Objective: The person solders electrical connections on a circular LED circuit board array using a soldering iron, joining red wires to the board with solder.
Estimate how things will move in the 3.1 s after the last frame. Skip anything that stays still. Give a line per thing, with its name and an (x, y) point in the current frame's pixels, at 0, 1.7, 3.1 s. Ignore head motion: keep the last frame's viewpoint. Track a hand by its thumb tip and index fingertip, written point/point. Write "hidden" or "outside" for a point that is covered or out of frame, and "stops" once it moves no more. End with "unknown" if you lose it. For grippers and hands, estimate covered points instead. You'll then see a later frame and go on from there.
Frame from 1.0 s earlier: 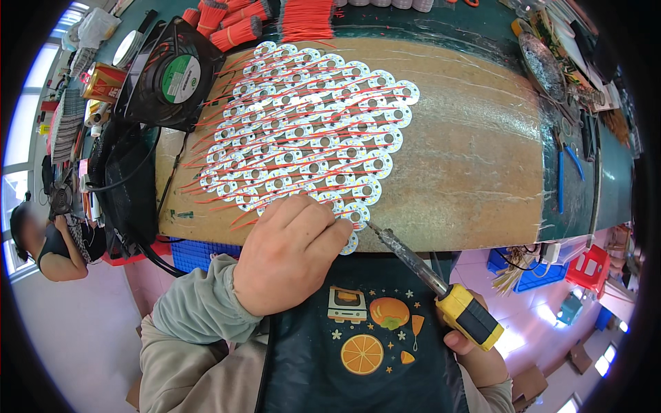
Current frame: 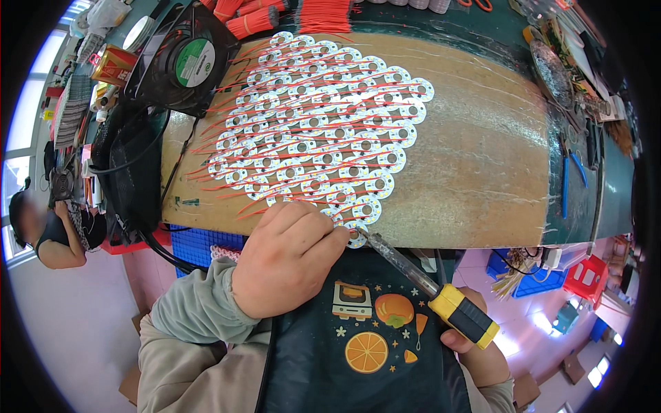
yellow soldering iron: (446, 301) (451, 305) (577, 180)
left hand: (323, 246)/(344, 232) (324, 254)/(343, 240) (283, 52)/(282, 35)
right hand: (430, 343)/(433, 305) (440, 345)/(441, 315) (571, 191)/(555, 163)

